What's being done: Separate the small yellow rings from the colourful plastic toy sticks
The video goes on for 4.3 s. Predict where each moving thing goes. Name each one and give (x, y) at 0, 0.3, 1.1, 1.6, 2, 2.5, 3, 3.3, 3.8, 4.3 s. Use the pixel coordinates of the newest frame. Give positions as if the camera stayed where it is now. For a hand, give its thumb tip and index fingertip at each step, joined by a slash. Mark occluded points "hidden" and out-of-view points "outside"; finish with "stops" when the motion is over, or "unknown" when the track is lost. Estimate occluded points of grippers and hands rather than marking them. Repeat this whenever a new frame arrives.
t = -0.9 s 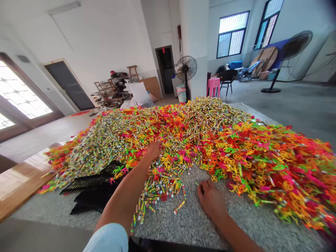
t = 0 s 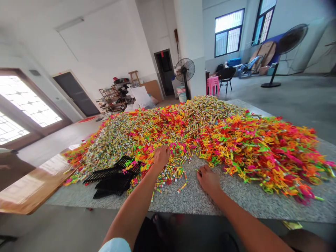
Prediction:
orange plastic ring piece: hidden (166, 158) (175, 165) (176, 165) (178, 168) (180, 165) (185, 172) (204, 154) hidden hidden
patterned toy stick: hidden hidden (182, 168) (182, 168) (183, 172) (186, 167) (189, 175) (208, 155) hidden hidden
left hand: (169, 149)/(169, 149) (167, 158)/(168, 159) (174, 164)/(177, 167) (176, 166)/(181, 168) (179, 167)/(181, 170) (180, 167)/(183, 170) (185, 173)/(190, 180) (174, 165)/(175, 166) (177, 163)/(178, 157) (171, 158)/(170, 152)
right hand: (200, 171)/(201, 172) (200, 172)/(201, 172) (183, 168)/(184, 166) (182, 169)/(184, 168) (183, 172)/(185, 170) (185, 169)/(186, 166) (190, 177)/(189, 174) (203, 154)/(205, 151) (184, 178)/(187, 177) (189, 179)/(191, 180)

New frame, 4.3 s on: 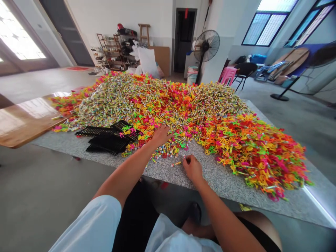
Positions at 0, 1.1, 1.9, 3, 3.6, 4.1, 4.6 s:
red plastic ring piece: hidden (179, 143) (185, 146) (188, 153) (191, 150) stops
patterned toy stick: (185, 158) (189, 150) hidden (201, 154) (195, 157) (192, 157) (189, 156)
left hand: (171, 135)/(171, 129) (181, 138)/(184, 138) (186, 151)/(185, 152) (185, 149)/(186, 145) (188, 152)/(185, 149) (188, 151)/(185, 151) (186, 151)/(184, 152)
right hand: (185, 158)/(186, 159) (189, 152)/(188, 150) unknown

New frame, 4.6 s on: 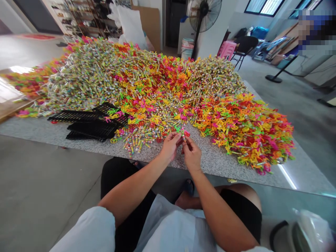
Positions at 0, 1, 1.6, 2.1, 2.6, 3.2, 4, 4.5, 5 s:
yellow plastic ring piece: hidden hidden (141, 111) (146, 124) (153, 122) (157, 128) (166, 127) (170, 129) (174, 131)
patterned toy stick: hidden hidden hidden hidden (167, 123) (163, 129) (170, 131) (173, 133) (177, 135)
left hand: (181, 135)/(178, 136) (158, 119)/(157, 113) (146, 111)/(144, 112) (146, 119)/(144, 119) (154, 120)/(152, 119) (158, 123)/(158, 123) (166, 127)/(165, 128) (170, 129)/(170, 133) (175, 133)/(173, 136)
right hand: (185, 144)/(184, 136) (200, 121)/(199, 118) (171, 125)/(171, 124) (170, 126)/(171, 125) (170, 125)/(169, 123) (166, 131)/(165, 131) (172, 129)/(172, 129) (173, 132)/(174, 131) (178, 132)/(179, 133)

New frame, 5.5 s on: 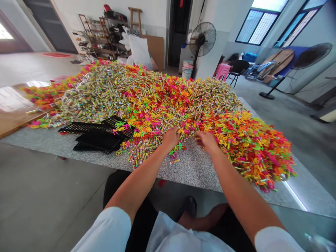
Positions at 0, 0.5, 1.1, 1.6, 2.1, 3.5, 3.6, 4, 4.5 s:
pink plastic ring piece: hidden hidden (171, 136) (172, 138) (174, 140) (177, 141) (178, 141) (179, 142) (234, 114)
patterned toy stick: hidden hidden (185, 143) (183, 139) (183, 143) (183, 145) (183, 145) (184, 148) (235, 123)
left hand: (177, 134)/(180, 130) (176, 131)/(176, 129) (171, 138)/(169, 137) (172, 138)/(171, 139) (174, 137)/(175, 140) (177, 138)/(177, 140) (177, 138)/(177, 141) (179, 140)/(179, 142) (175, 134)/(176, 133)
right hand: (199, 131)/(198, 132) (182, 139)/(184, 136) (185, 146)/(186, 143) (182, 141)/(182, 139) (182, 143)/(181, 141) (182, 147)/(181, 142) (182, 147)/(181, 142) (183, 150)/(181, 144) (224, 126)/(226, 123)

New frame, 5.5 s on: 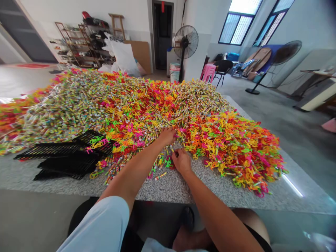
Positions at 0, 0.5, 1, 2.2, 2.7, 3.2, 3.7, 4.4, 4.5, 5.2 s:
yellow-orange plastic ring piece: hidden hidden hidden (177, 147) (165, 153) (163, 152) (165, 156) (166, 156) (166, 156) (168, 161)
patterned toy stick: hidden hidden hidden (204, 179) (191, 171) (172, 159) (173, 159) (172, 159) (172, 159) (172, 163)
left hand: (175, 138)/(176, 133) (168, 143)/(166, 136) (166, 145)/(164, 138) (180, 151)/(179, 150) (165, 156)/(165, 153) (163, 154)/(161, 153) (164, 157)/(162, 156) (168, 158)/(168, 156) (168, 158)/(169, 157) (169, 158)/(170, 161)
right hand: (174, 153)/(175, 152) (173, 146)/(173, 144) (185, 141)/(182, 139) (204, 183)/(205, 180) (190, 174)/(191, 173) (171, 160)/(173, 159) (174, 159)/(175, 158) (174, 161)/(174, 157) (174, 161)/(174, 157) (173, 165)/(173, 161)

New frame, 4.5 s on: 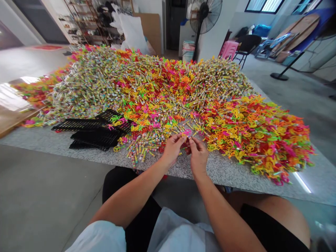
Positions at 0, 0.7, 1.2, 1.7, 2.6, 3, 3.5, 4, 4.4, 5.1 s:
green plastic ring piece: hidden hidden hidden hidden (176, 129) (176, 130) (179, 131) (181, 138) (183, 144) (186, 143)
patterned toy stick: hidden hidden hidden hidden (183, 132) (181, 136) (184, 135) (184, 141) (187, 142) (190, 143)
left hand: (187, 137)/(186, 137) (187, 137)/(187, 141) (188, 136)/(188, 141) (169, 127)/(170, 124) (176, 131)/(176, 125) (176, 131)/(175, 130) (178, 132)/(177, 133) (181, 135)/(180, 138) (183, 137)/(182, 141) (186, 138)/(186, 143)
right hand: (192, 141)/(191, 137) (191, 144)/(189, 142) (190, 143)/(188, 141) (203, 126)/(201, 124) (183, 134)/(184, 135) (181, 138)/(181, 139) (184, 137)/(183, 135) (183, 138)/(185, 137) (187, 139)/(189, 139) (188, 141)/(191, 141)

